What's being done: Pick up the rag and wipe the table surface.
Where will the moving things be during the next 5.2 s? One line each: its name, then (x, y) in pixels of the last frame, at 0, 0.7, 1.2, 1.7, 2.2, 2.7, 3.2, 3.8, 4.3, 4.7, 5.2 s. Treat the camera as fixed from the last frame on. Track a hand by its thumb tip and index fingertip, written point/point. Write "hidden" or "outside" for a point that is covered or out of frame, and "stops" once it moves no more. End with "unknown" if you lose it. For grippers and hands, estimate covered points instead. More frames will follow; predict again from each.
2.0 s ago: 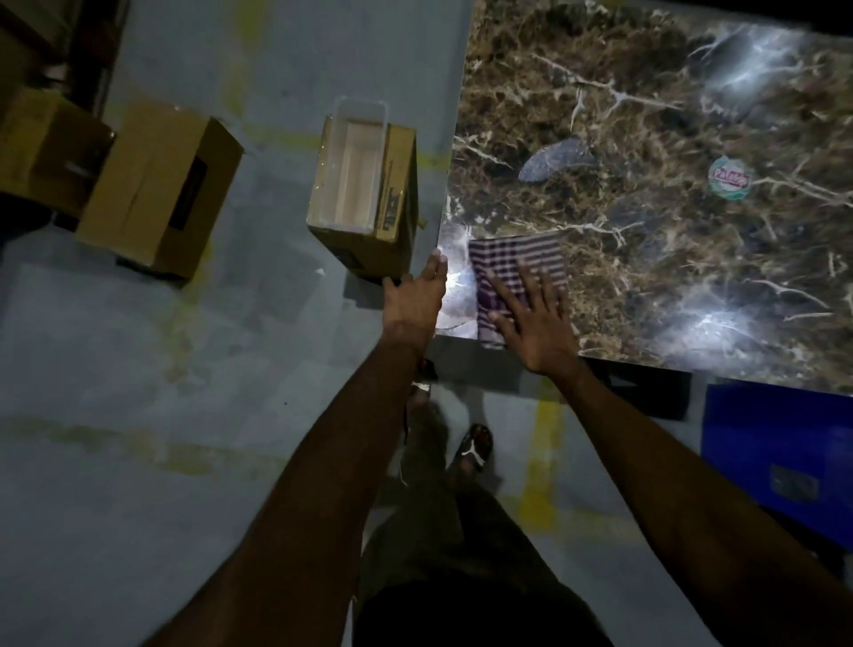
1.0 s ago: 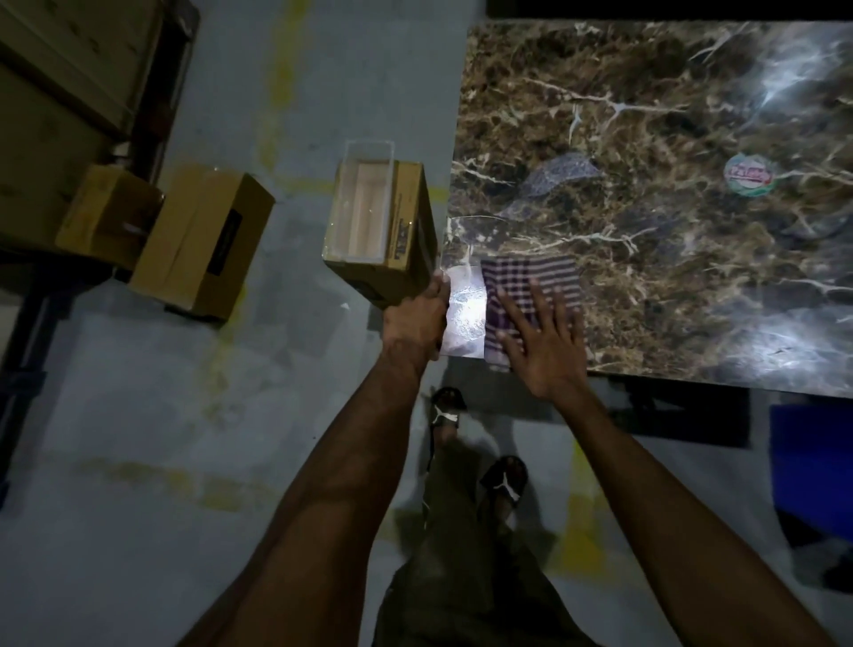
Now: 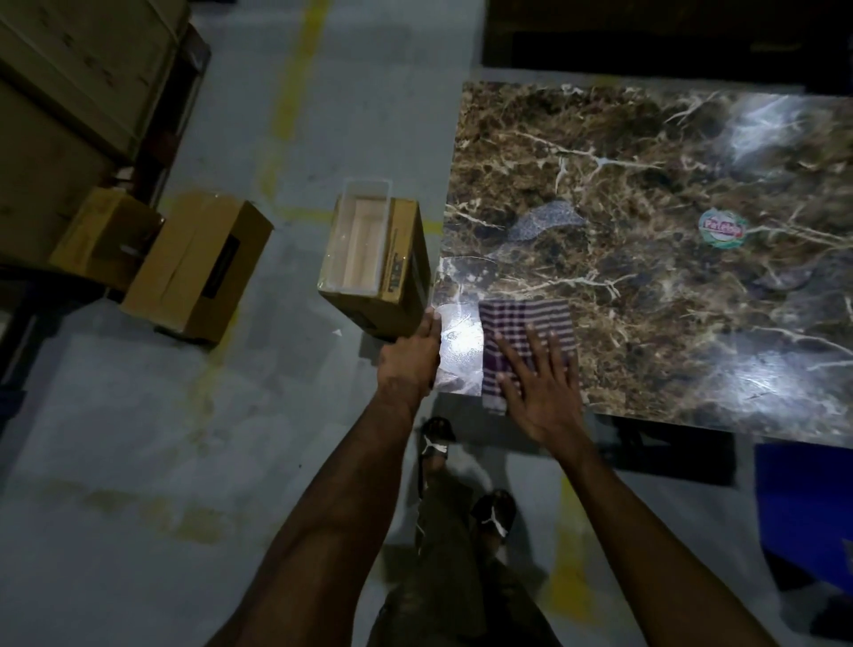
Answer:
purple checkered rag: (528, 352) (505, 344) (503, 347) (541, 335) (555, 347) (553, 338) (571, 339) (546, 343) (567, 350) (586, 365) (584, 367)
left hand: (416, 371)/(433, 309) (417, 372)/(432, 310) (419, 367)/(432, 306) (419, 367)/(433, 307) (417, 397)/(432, 317) (472, 321)/(463, 295) (471, 318)/(465, 287) stops
right hand: (506, 376)/(509, 338) (478, 369)/(484, 332) (477, 368)/(481, 332) (506, 351)/(516, 314) (519, 362)/(534, 324) (528, 344)/(543, 317) (543, 346)/(555, 314) (519, 352)/(530, 317) (539, 358)/(550, 325) (557, 371)/(569, 338) (558, 373)/(565, 341)

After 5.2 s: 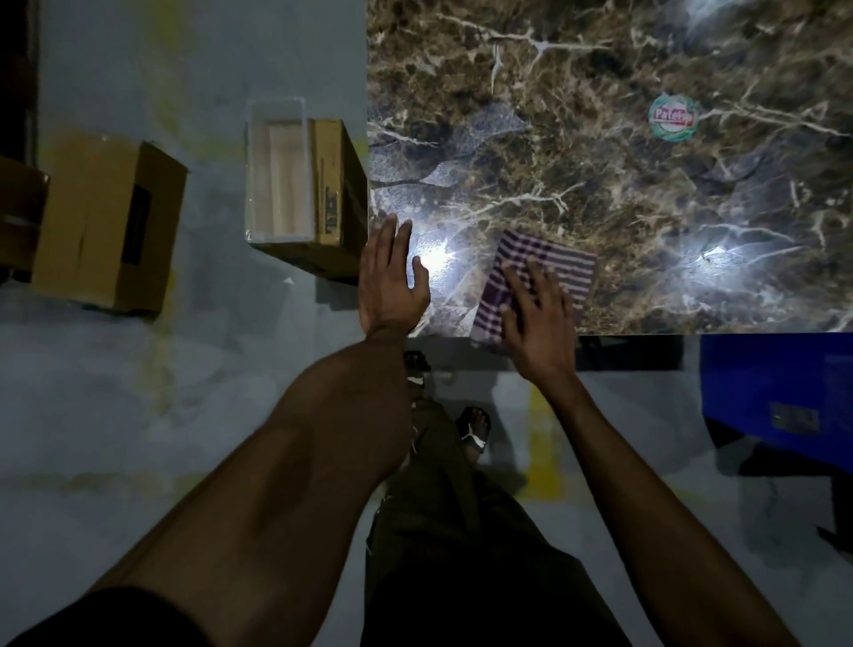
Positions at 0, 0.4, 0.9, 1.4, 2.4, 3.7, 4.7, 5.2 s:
purple checkered rag: (534, 293) (501, 320) (486, 310) (485, 305) (491, 268) (530, 257) (544, 256) (556, 240)
right hand: (510, 304)/(514, 268) (484, 349)/(470, 311) (460, 329)/(452, 294) (459, 320)/(450, 287) (466, 282)/(464, 248) (500, 262)/(508, 227) (516, 258)/(523, 223) (528, 245)/(533, 210)

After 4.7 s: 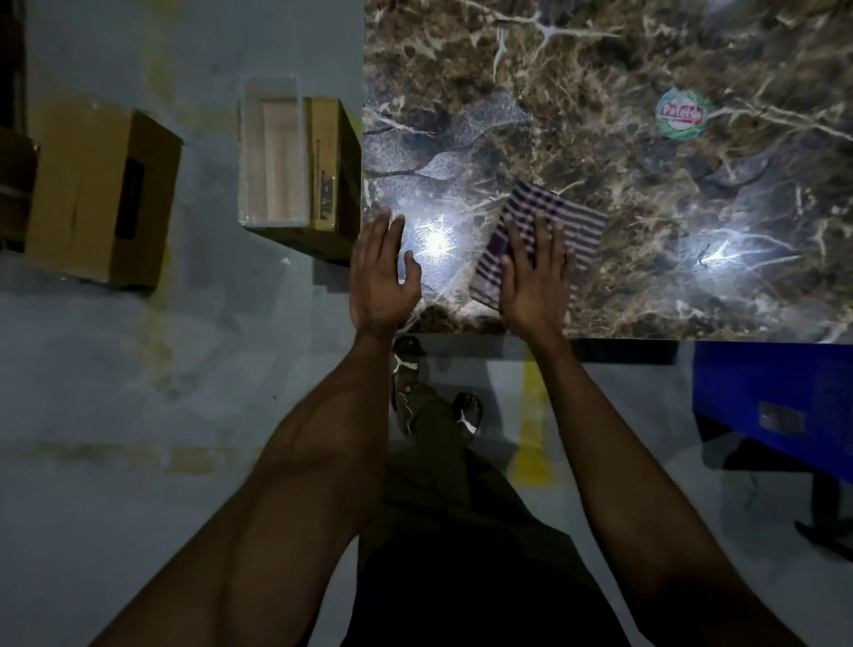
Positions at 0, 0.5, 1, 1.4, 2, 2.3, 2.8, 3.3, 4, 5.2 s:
purple checkered rag: (538, 255) (551, 240) (530, 242) (450, 223) (430, 210) (441, 166) (442, 174) (454, 173) (420, 157) (437, 161)
left hand: (407, 253)/(396, 220) (406, 253)/(396, 216) (399, 251)/(377, 214) (398, 246)/(368, 208) (391, 250)/(367, 218) (386, 247)/(363, 215) (384, 259)/(357, 227) (387, 254)/(356, 216) (386, 250)/(348, 217) (391, 259)/(354, 220)
right hand: (510, 256)/(519, 220) (523, 244)/(530, 207) (502, 254)/(504, 217) (425, 249)/(414, 212) (414, 234)/(394, 200) (415, 182)/(407, 145) (418, 191)/(409, 155) (433, 195)/(419, 158) (394, 177)/(383, 137) (413, 177)/(404, 137)

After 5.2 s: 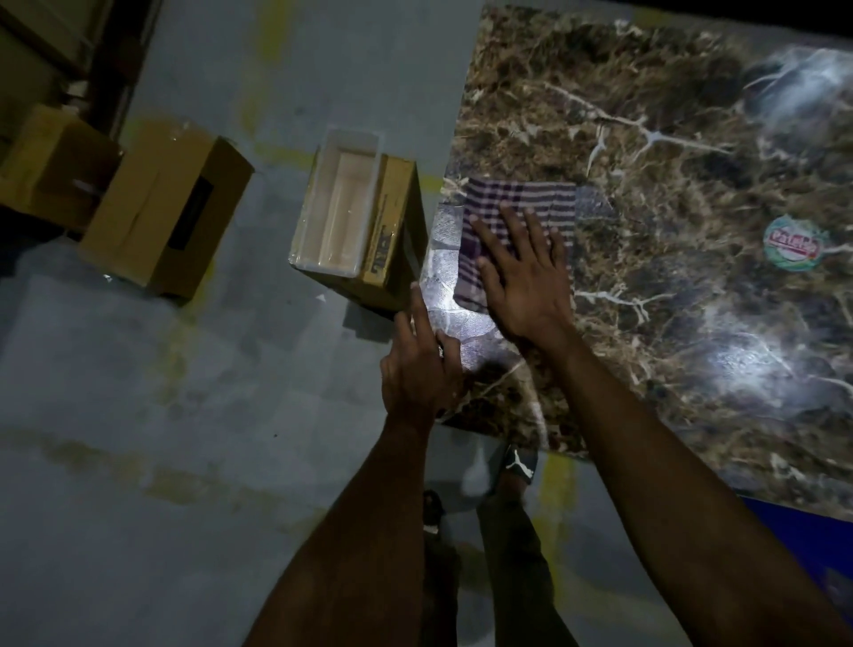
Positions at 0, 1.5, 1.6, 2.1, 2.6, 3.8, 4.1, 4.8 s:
purple checkered rag: (516, 245) (558, 198) (540, 189) (524, 149) (552, 142) (529, 332) (617, 391) (573, 419)
left hand: (443, 337)/(411, 289) (458, 246)/(447, 206) (458, 243)/(451, 208) (453, 187)/(452, 153) (466, 200)/(464, 174) (454, 367)/(461, 316) (490, 413)/(487, 361) (491, 436)/(494, 388)
right hand: (486, 257)/(484, 215) (529, 212)/(525, 170) (511, 200)/(510, 159) (496, 161)/(500, 120) (520, 158)/(529, 120) (497, 350)/(495, 308) (577, 393)/(589, 350) (536, 424)/(535, 376)

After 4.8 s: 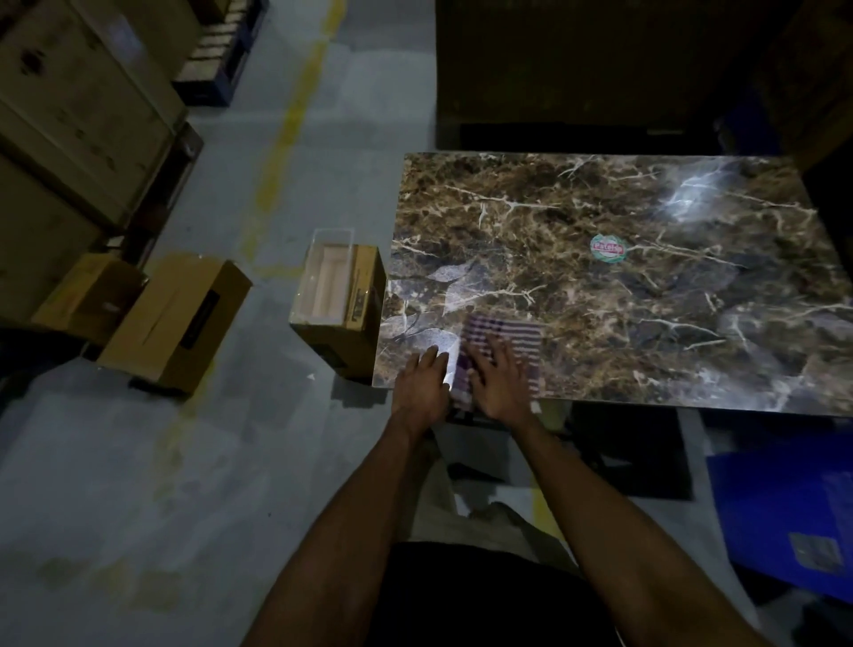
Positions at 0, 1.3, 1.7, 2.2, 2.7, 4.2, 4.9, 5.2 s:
purple checkered rag: (497, 365) (509, 340) (470, 297) (484, 263) (511, 254) (459, 234) (455, 253) (486, 228)
left hand: (445, 389)/(443, 359) (428, 337)/(420, 270) (416, 327)/(428, 258) (416, 319)/(431, 255) (424, 319)/(432, 253) (411, 280)/(412, 223) stops
right hand: (472, 371)/(468, 344) (487, 345)/(491, 322) (449, 306)/(450, 284) (461, 270)/(463, 251) (487, 257)/(493, 241) (437, 242)/(440, 222) (434, 269)/(433, 248) (461, 235)/(468, 219)

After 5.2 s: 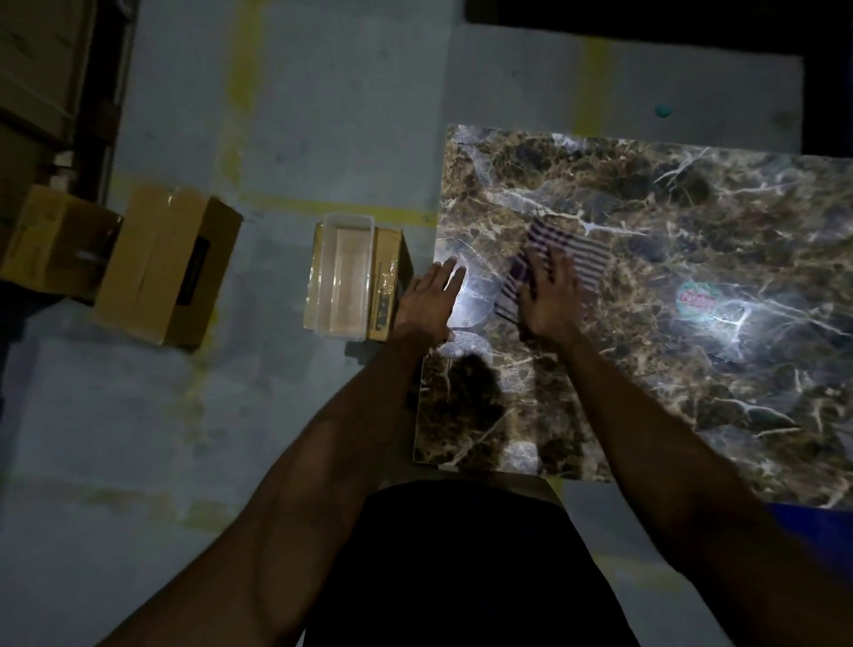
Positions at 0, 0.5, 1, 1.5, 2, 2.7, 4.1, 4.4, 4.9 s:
purple checkered rag: (553, 275) (585, 328) (544, 344) (501, 309) (468, 257) (483, 242) (482, 147) (498, 165) (495, 175)
left hand: (450, 337)/(457, 265) (452, 338)/(452, 263) (450, 341)/(449, 269) (433, 332)/(437, 258) (439, 318)/(416, 245) (440, 284)/(411, 220) (428, 285)/(428, 229) (419, 241)/(432, 221) (428, 261)/(434, 218)
right hand: (521, 283)/(531, 252) (557, 340)/(564, 304) (517, 363)/(513, 326) (480, 334)/(470, 299) (446, 278)/(439, 243) (459, 267)/(456, 233) (451, 154)/(462, 126) (472, 181)/(477, 153) (468, 196)/(469, 167)

